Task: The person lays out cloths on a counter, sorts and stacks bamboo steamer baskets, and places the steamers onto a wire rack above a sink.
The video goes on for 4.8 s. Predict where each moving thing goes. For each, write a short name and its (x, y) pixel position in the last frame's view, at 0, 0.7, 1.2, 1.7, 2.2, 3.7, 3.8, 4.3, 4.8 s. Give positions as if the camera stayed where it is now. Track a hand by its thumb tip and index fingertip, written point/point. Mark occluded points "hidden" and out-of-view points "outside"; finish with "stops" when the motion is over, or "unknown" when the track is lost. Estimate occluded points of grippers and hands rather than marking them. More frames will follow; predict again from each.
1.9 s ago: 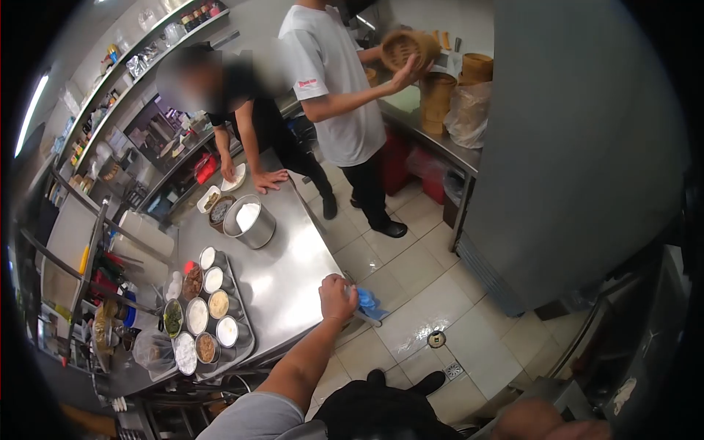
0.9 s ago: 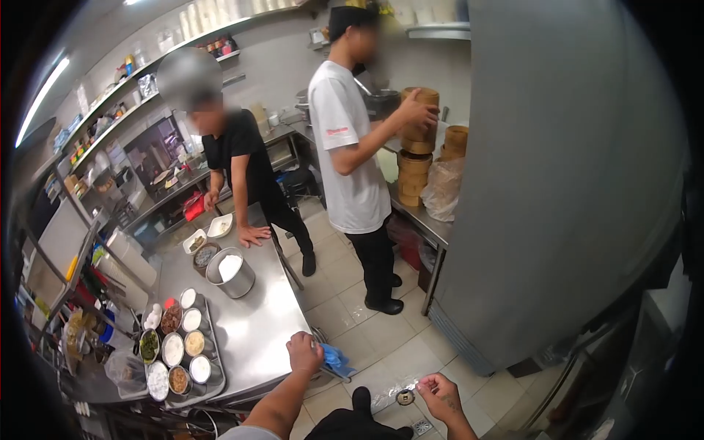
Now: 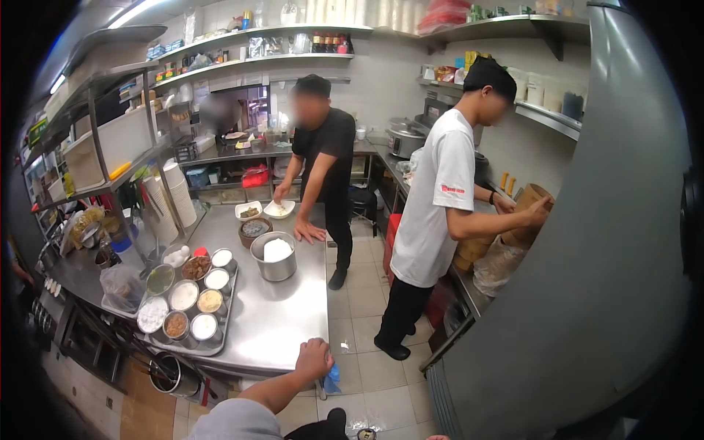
left hand: (329, 355)/(326, 346) (342, 337)/(340, 330) (345, 333)/(342, 332) (346, 329)/(345, 328) (348, 329)/(345, 329) (364, 323)/(360, 322) (376, 309)/(372, 308) (448, 247)/(448, 250) (514, 214)/(515, 226)
right hand: outside/(430, 439) (410, 364)/(415, 364) (418, 327)/(422, 325) (457, 265)/(465, 260) (470, 244)/(477, 242) (441, 213)/(443, 212) (446, 212)/(447, 212) (484, 240)/(488, 240) (532, 238)/(539, 247)

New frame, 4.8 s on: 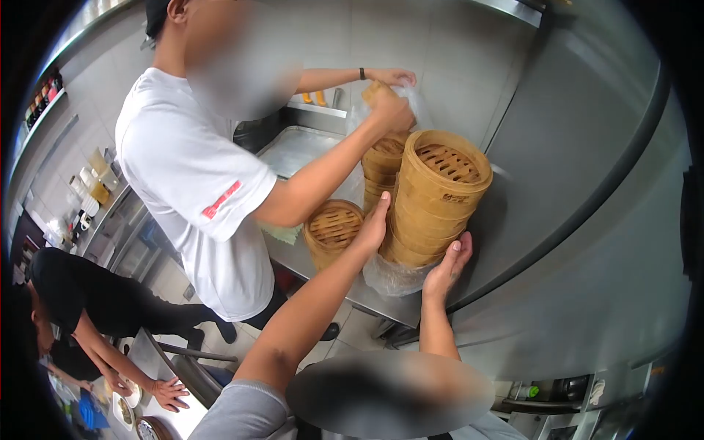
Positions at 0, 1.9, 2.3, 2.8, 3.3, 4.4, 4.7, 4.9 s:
clear plastic bag of yellow food: hidden (124, 229) (124, 229) (124, 229) (124, 229) (124, 229) (124, 229) (143, 228)
left hand: (386, 190)/(391, 195) (368, 297)/(365, 285) (313, 339)/(312, 331) (245, 378)/(243, 373) (229, 396)/(226, 392) (196, 411)/(192, 410) (198, 409)/(192, 407) (198, 406)/(193, 403)
right hand: (459, 240)/(466, 230) (358, 331)/(364, 324) (320, 337)/(322, 329) (279, 337)/(280, 325) (272, 334)/(275, 325) (185, 306)/(188, 296) (161, 272)/(165, 260) (151, 251)/(157, 235)

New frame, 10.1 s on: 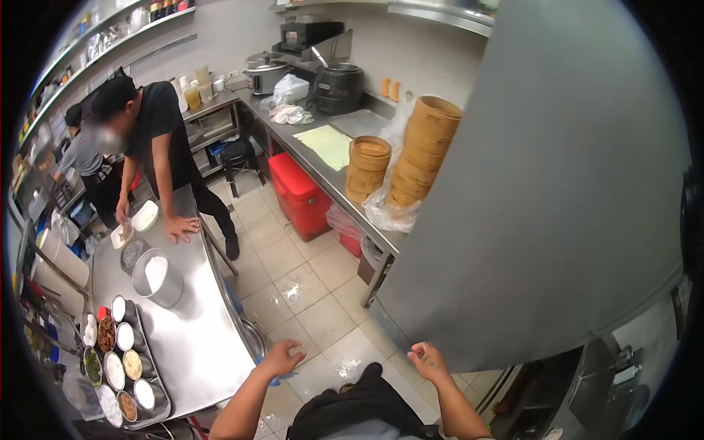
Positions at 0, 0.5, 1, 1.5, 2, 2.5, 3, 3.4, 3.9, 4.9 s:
tall stack of bamboo steamers: (422, 152) (422, 152) (422, 152) (422, 152) (439, 170) (438, 174) (441, 141) (372, 121) (314, 108) (284, 86)
left hand: (303, 353)/(297, 340) (325, 267)/(320, 264) (333, 179)/(333, 185) (368, 105)/(375, 110) (400, 148)/(409, 157) (398, 165)/(405, 184) (382, 143)/(390, 163) (324, 135)/(335, 153) (277, 121)/(287, 133) (270, 103)/(280, 113)
right hand: (410, 351)/(416, 346) (361, 267)/(368, 252) (360, 237)/(370, 232) (422, 188)/(426, 191) (434, 208)/(431, 217) (434, 208)/(428, 213) (425, 182)/(419, 190) (360, 160)/(359, 177) (315, 139)/(313, 146) (302, 101)/(299, 109)

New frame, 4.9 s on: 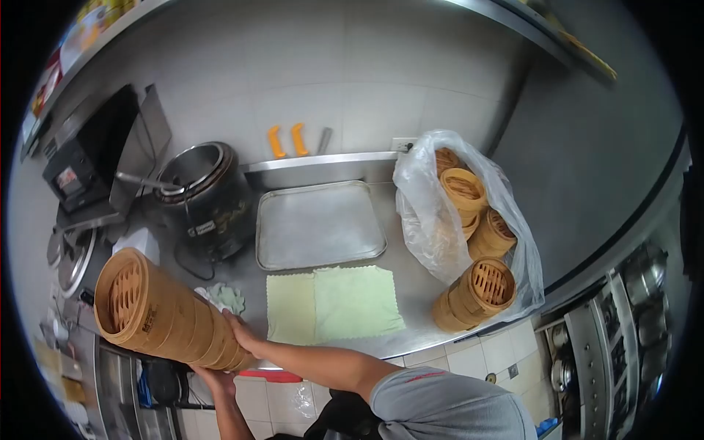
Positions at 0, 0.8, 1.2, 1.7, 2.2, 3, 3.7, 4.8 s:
tall stack of bamboo steamers: (171, 317) (190, 303) stops
short stack of bamboo steamers: (474, 295) (474, 295) (477, 293) (433, 328) (312, 346) (298, 348) (320, 356) (312, 348)
pair of stacked bamboo steamers: (462, 194) (462, 194) (462, 194) (462, 194) (462, 194) (462, 194) (333, 305) (303, 329)
left hand: (186, 359)/(202, 343) (352, 354)/(351, 354) (451, 294)/(441, 291) (413, 356)/(398, 342) (294, 378)/(299, 363) (323, 379)/(318, 377) (312, 383)/(293, 374) (338, 379)/(340, 378)
right hand: (226, 305)/(224, 311) (479, 336)/(485, 331) (477, 329)/(472, 316) (445, 364)/(432, 351) (350, 371)/(335, 328) (474, 219)/(474, 200) (379, 337)/(370, 313) (491, 239)/(501, 220)

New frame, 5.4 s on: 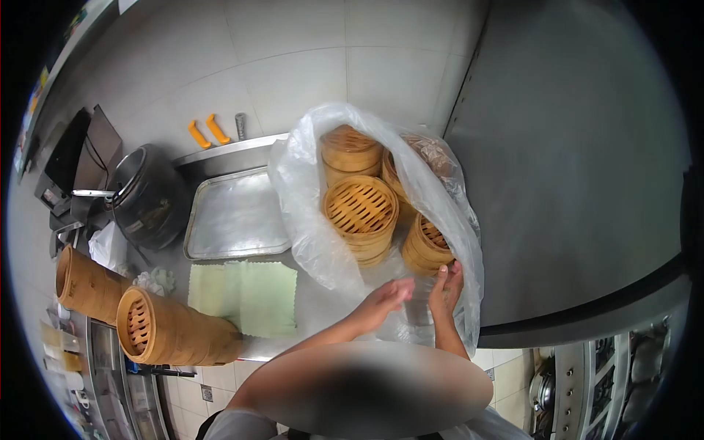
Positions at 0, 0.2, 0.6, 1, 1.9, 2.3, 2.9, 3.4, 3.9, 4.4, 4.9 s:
short stack of darker bamboo steamers: (429, 244) (429, 246) (431, 250) (296, 345) (267, 341) (267, 341) (271, 363) (267, 340) stops
single bamboo steamer basket: (394, 170) (394, 170) (394, 170) (394, 170) (394, 170) (418, 154) (258, 334) (284, 308) (344, 323) stops
left hand: (402, 286)/(408, 278) (416, 229)/(409, 227) (404, 258)/(392, 246) (256, 380)/(272, 350) (244, 375)/(255, 377) (244, 373)/(252, 377) (221, 365)/(220, 345) (234, 385)/(222, 367) (352, 376)/(352, 366) (349, 355)/(349, 355) (345, 352)/(345, 350)
right hand: (442, 265)/(454, 258) (456, 260)/(455, 258) (467, 268)/(457, 255) (341, 365)/(332, 327) (418, 170)/(438, 148) (420, 180)/(427, 161) (278, 378)/(269, 362) (298, 371)/(301, 348) (357, 339)/(360, 323) (337, 164)/(341, 143) (337, 153)/(345, 131)

